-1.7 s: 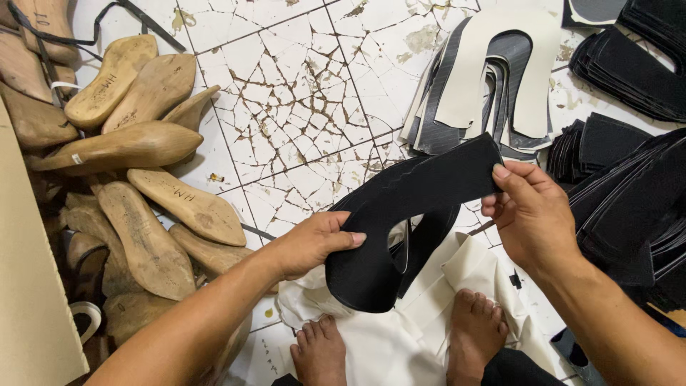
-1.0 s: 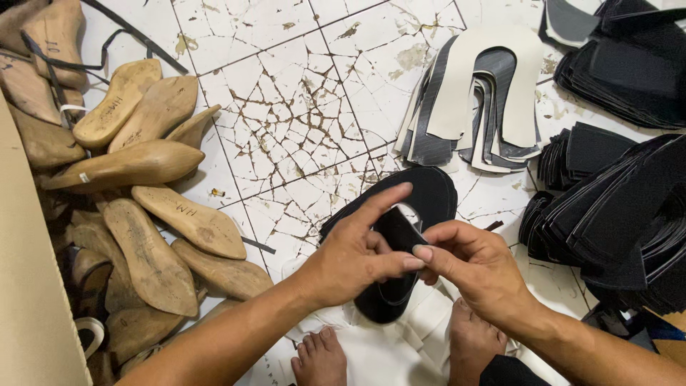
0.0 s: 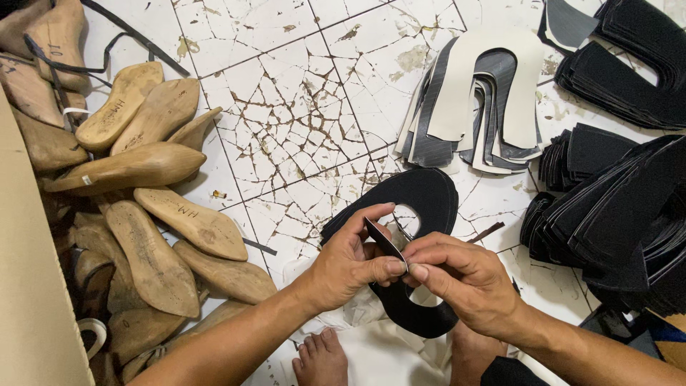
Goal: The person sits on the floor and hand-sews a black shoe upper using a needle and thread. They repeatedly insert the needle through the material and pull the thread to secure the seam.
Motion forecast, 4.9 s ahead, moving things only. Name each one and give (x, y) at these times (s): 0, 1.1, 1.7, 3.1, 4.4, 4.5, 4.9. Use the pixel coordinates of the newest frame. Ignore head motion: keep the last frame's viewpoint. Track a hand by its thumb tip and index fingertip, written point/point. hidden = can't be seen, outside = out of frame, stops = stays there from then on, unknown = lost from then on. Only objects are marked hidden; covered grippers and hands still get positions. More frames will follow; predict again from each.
black U-shaped shoe upper: (407, 296) (409, 299) (407, 303) (394, 260) (402, 257) (402, 262) (387, 278)
left hand: (398, 264)/(392, 208) (402, 263)/(394, 208) (404, 274)/(399, 223) (369, 240)/(371, 244) (397, 236)/(386, 200) (403, 255)/(397, 211) (379, 261)/(380, 260)
right hand: (420, 271)/(406, 272) (426, 270)/(411, 271) (426, 269)/(415, 278) (422, 285)/(419, 254) (420, 241)/(421, 225) (415, 247)/(417, 230) (414, 266)/(409, 262)

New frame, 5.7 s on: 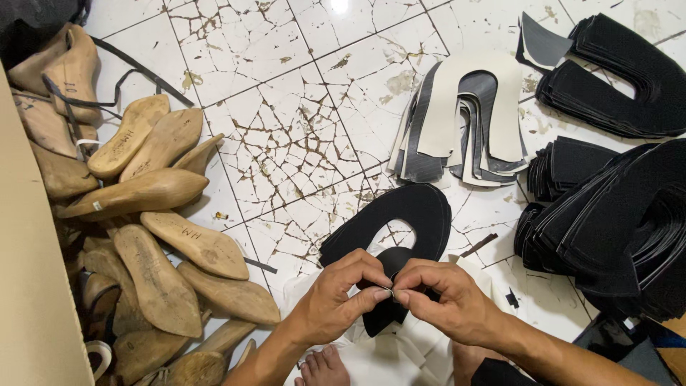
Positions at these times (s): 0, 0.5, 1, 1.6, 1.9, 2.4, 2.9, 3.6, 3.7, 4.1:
black U-shaped shoe upper: (386, 295) (391, 299) (391, 299) (393, 299) (393, 299) (395, 299) (395, 300) (397, 298) (397, 299) (400, 293)
right hand: (404, 298)/(397, 297) (412, 298)/(406, 299) (412, 295)/(408, 299) (414, 294)/(407, 297) (414, 294)/(408, 298) (416, 292)/(410, 296) (417, 292)/(412, 296) (417, 291)/(414, 292) (417, 290)/(416, 291) (426, 290)/(428, 293)

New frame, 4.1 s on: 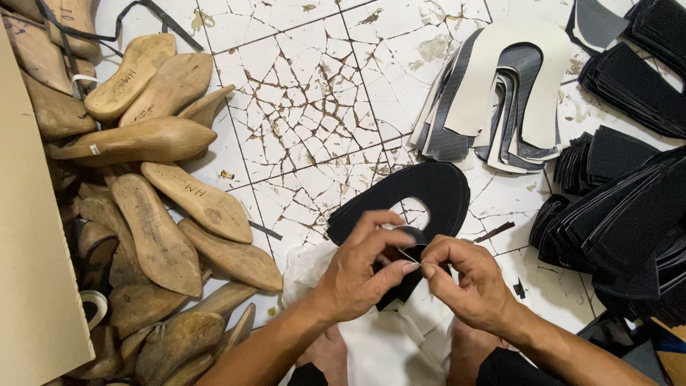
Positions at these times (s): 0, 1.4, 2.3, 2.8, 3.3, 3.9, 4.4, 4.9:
black U-shaped shoe upper: (403, 272) (356, 279) (380, 293) stops
left hand: (408, 268)/(408, 246) (367, 239)/(339, 209) (388, 248)/(397, 240) (381, 268)/(391, 261) (387, 267)/(394, 257) (389, 267)/(395, 258) stops
right hand: (428, 271)/(430, 274) (379, 264)/(378, 243) (398, 264)/(394, 259) (402, 272)/(397, 278) (404, 271)/(400, 278) (406, 272)/(402, 276) (407, 270)/(403, 276) (407, 267)/(406, 272)

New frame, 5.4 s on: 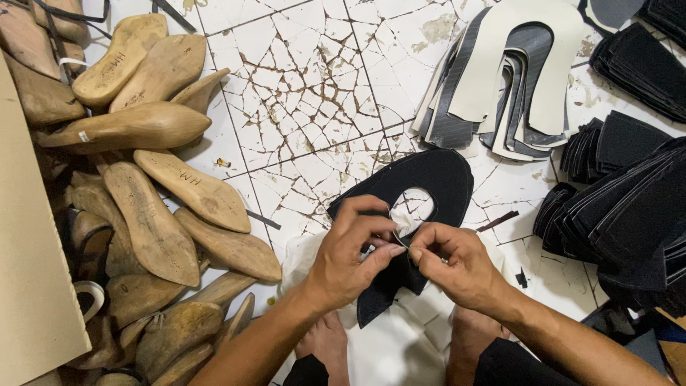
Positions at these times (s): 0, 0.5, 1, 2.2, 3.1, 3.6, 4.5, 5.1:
black U-shaped shoe upper: (389, 276) (401, 250) stops
left hand: (396, 249)/(392, 228) (399, 255)/(403, 247) (396, 253)/(399, 247) (394, 265)/(395, 266) (396, 257)/(391, 255) (397, 262)/(391, 261) (397, 262)/(395, 263) (400, 267)/(395, 268)

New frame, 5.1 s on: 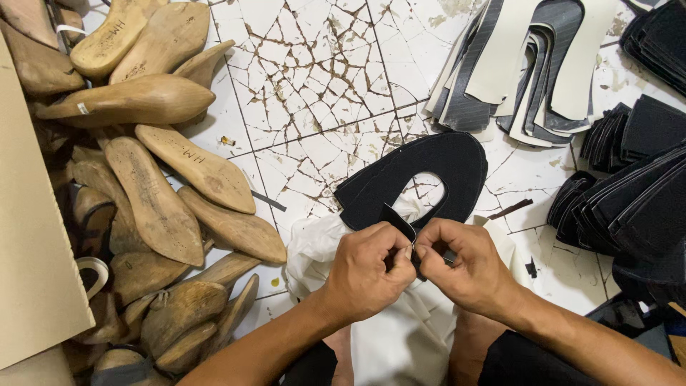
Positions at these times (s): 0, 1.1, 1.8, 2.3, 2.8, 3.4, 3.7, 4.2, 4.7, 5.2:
left hand: (406, 253)/(400, 254) (404, 248)/(404, 249) (401, 255)/(397, 255) (402, 264)/(400, 261) (405, 258)/(403, 257) (405, 262)/(401, 259) (403, 266)/(403, 261) (405, 261)/(400, 258) (406, 257)/(400, 255) (406, 270)/(402, 266)

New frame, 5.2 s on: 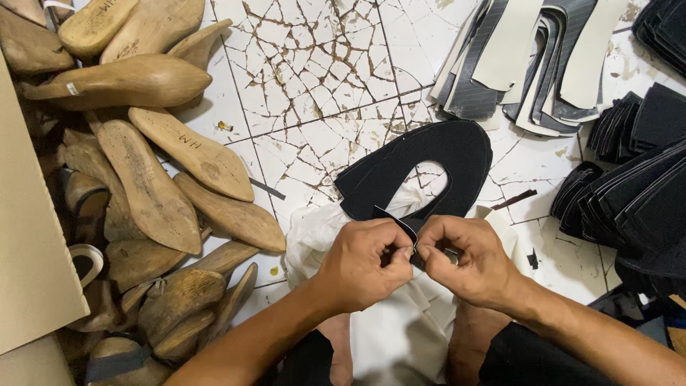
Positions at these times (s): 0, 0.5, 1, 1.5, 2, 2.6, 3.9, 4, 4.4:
right hand: (424, 253)/(426, 255) (421, 251)/(419, 246) (423, 250)/(418, 245) (422, 253)/(419, 248) (422, 254)/(418, 253) (425, 256)/(422, 257) (426, 260)/(424, 261) (427, 261)/(424, 264) (414, 271)/(406, 229)

